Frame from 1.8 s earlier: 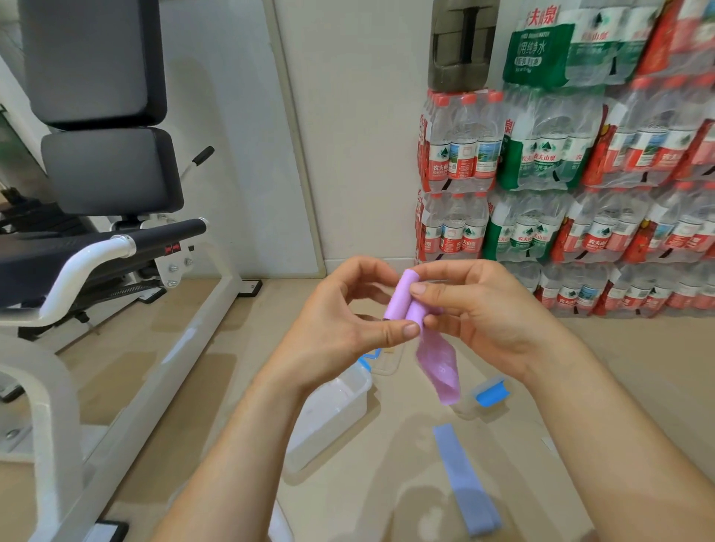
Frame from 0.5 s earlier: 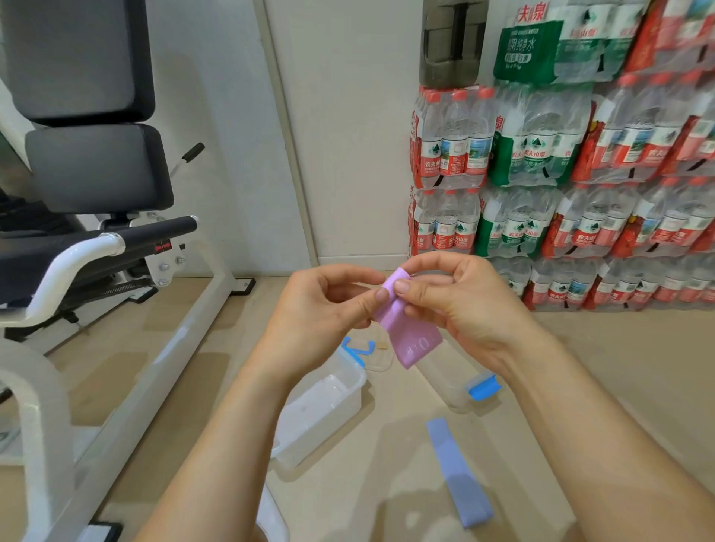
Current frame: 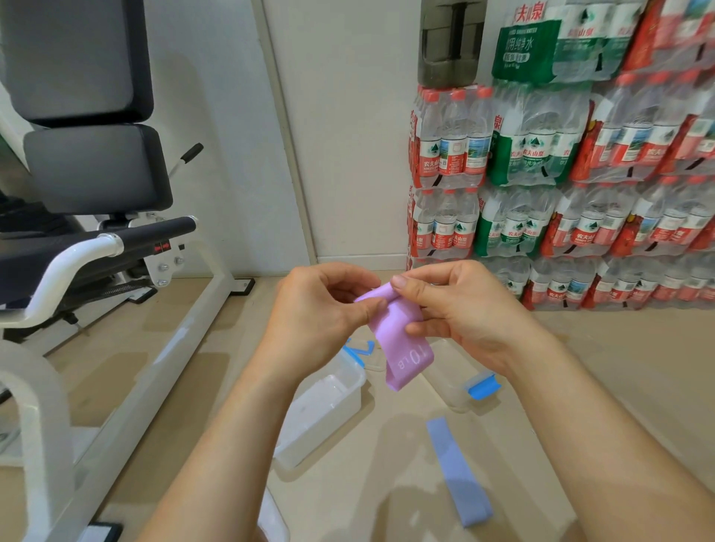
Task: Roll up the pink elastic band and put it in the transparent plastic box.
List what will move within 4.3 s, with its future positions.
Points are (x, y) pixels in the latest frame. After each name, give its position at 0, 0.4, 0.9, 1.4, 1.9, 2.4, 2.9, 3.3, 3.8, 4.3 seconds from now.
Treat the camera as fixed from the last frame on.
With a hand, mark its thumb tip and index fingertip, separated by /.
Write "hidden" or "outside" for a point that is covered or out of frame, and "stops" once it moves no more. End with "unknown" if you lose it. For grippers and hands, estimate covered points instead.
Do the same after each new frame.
pink elastic band: (398, 332) (398, 326) (379, 335) (396, 295) (390, 292) (398, 306) (402, 320) (396, 311) stops
left hand: (383, 303)/(380, 288) (382, 291)/(384, 285) (391, 299)/(369, 276) (376, 291)/(358, 287) (376, 311)/(364, 281) (398, 335)/(410, 266) (387, 279)/(392, 269) (388, 278)/(393, 278) (386, 283)/(391, 276) (393, 291)/(396, 280)
right hand: (389, 279)/(379, 287) (395, 288)/(391, 284) (393, 313)/(381, 300) (418, 276)/(408, 265) (414, 277)/(409, 262) (408, 284)/(402, 263) (400, 293)/(393, 273) (394, 294)/(394, 274) (398, 301)/(390, 281) (403, 284)/(392, 284)

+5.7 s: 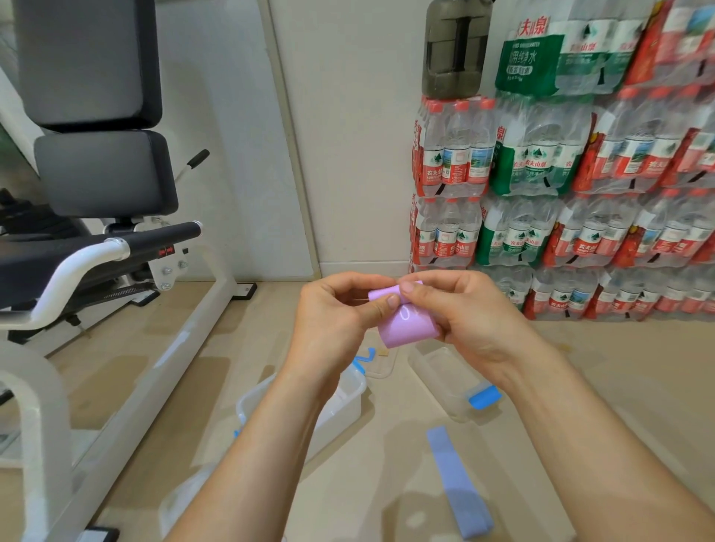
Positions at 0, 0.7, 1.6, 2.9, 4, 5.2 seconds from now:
pink elastic band: (404, 316) (406, 311) (417, 299) (417, 327) (382, 295) (237, 420)
left hand: (398, 299)/(397, 285) (400, 296)/(399, 291) (413, 297)/(419, 292) (453, 353)/(450, 289) (367, 281)/(369, 285) (231, 416)/(249, 403)
right hand: (397, 286)/(389, 290) (402, 286)/(396, 288) (412, 298)/(410, 287) (412, 316)/(408, 251) (396, 299)/(389, 292) (233, 435)/(221, 415)

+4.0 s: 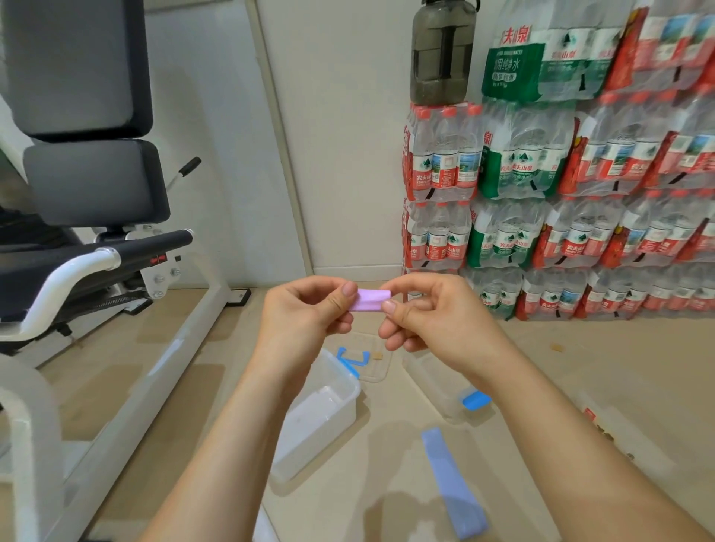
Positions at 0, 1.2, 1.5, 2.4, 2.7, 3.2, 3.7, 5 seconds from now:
pink elastic band: (370, 300) (226, 425) (221, 408) (373, 354) (414, 374) (434, 398) (450, 393) (518, 320)
transparent lid with blue handle and yellow sticker: (357, 356) (357, 356) (357, 356) (357, 356) (357, 356) (357, 356) (357, 368) (469, 324)
left hand: (354, 286)/(357, 290) (221, 421)/(237, 408) (219, 415)/(212, 407) (337, 407)/(349, 399) (327, 405)/(340, 391) (371, 398)/(379, 376) (365, 398)/(368, 396) (414, 378)/(424, 368)
right hand: (383, 303)/(376, 296) (221, 440)/(210, 420) (219, 411)/(218, 407) (372, 356)/(376, 354) (414, 373)/(418, 373) (443, 397)/(440, 400) (456, 396)/(453, 392) (514, 327)/(516, 324)

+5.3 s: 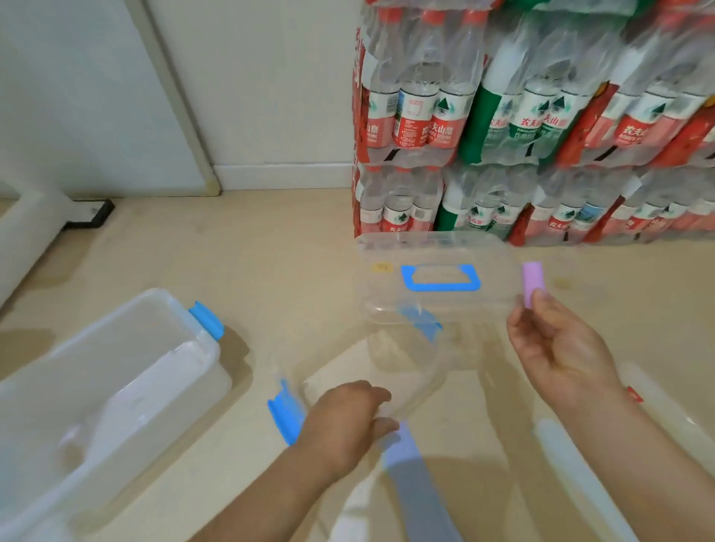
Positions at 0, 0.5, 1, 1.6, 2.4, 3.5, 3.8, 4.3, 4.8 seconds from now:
pink elastic band: (533, 283) (407, 289) (338, 348) (349, 352) (296, 405) (284, 433) stops
small transparent plastic box with blue latches: (357, 374) (333, 399) stops
transparent lid with blue handle and yellow sticker: (440, 277) (332, 372) (220, 328) (278, 315) (193, 351) stops
left hand: (394, 413)/(388, 396) (245, 370)/(229, 339) (136, 397)/(134, 388) (212, 353)/(195, 336) (275, 437)/(284, 440) (252, 444)/(265, 416) (245, 440)/(262, 413) (243, 446)/(266, 429) (153, 420)/(165, 422)
right hand: (526, 293)/(526, 288) (417, 295)/(407, 290) (354, 344)/(344, 342) (365, 343)/(349, 348) (309, 401)/(299, 402) (297, 399)/(287, 416) (295, 397)/(288, 418) (310, 409)/(303, 399) (293, 316)/(296, 326)

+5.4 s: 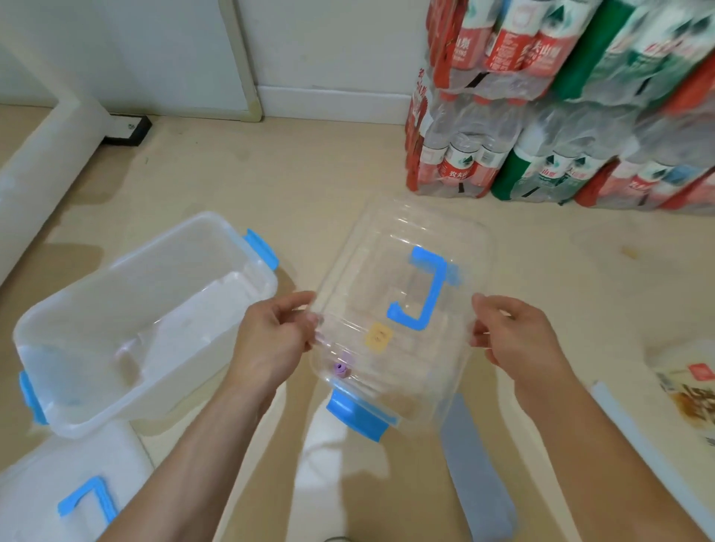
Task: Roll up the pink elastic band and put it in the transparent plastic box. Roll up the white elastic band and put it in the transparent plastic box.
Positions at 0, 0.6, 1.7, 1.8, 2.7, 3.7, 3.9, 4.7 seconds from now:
pink elastic band: (342, 364) (342, 364) (333, 346) (333, 345) (349, 289) (358, 263) stops
small transparent plastic box with blue latches: (400, 341) (400, 341) (398, 331) (397, 330) (409, 284) (440, 279) stops
transparent lid with blue handle and yellow sticker: (402, 300) (405, 330) (396, 321) (396, 320) (408, 275) (441, 262) stops
white elastic band: (654, 458) (654, 458) (654, 458) (654, 458) (654, 458) (654, 458) (654, 458) (655, 482)
left hand: (309, 316)/(313, 293) (326, 341)/(325, 319) (342, 371)/(300, 348) (340, 371)/(295, 334) (344, 330)/(343, 289) (393, 314)/(425, 297) (512, 354)/(560, 355) outside
right hand: (471, 294)/(469, 304) (455, 335)/(468, 336) (453, 261)/(456, 282) (450, 269)/(455, 272) (482, 283)/(482, 259) (536, 284)/(524, 249) (640, 393)/(604, 354) outside

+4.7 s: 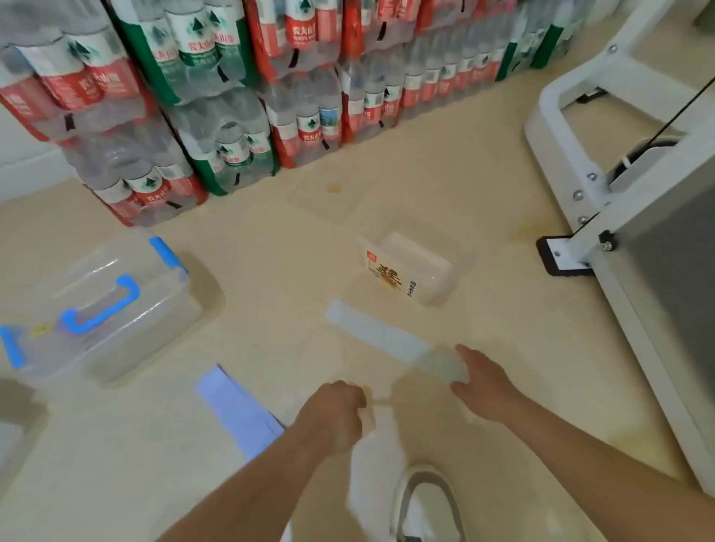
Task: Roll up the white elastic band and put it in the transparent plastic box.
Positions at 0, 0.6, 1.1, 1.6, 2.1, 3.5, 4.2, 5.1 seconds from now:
white elastic band: (399, 342) (363, 334) hidden hidden hidden hidden outside outside
left hand: (352, 413)/(361, 401) (369, 319)/(364, 306) unknown
right hand: (453, 381)/(460, 345) (383, 327)/(394, 345) unknown

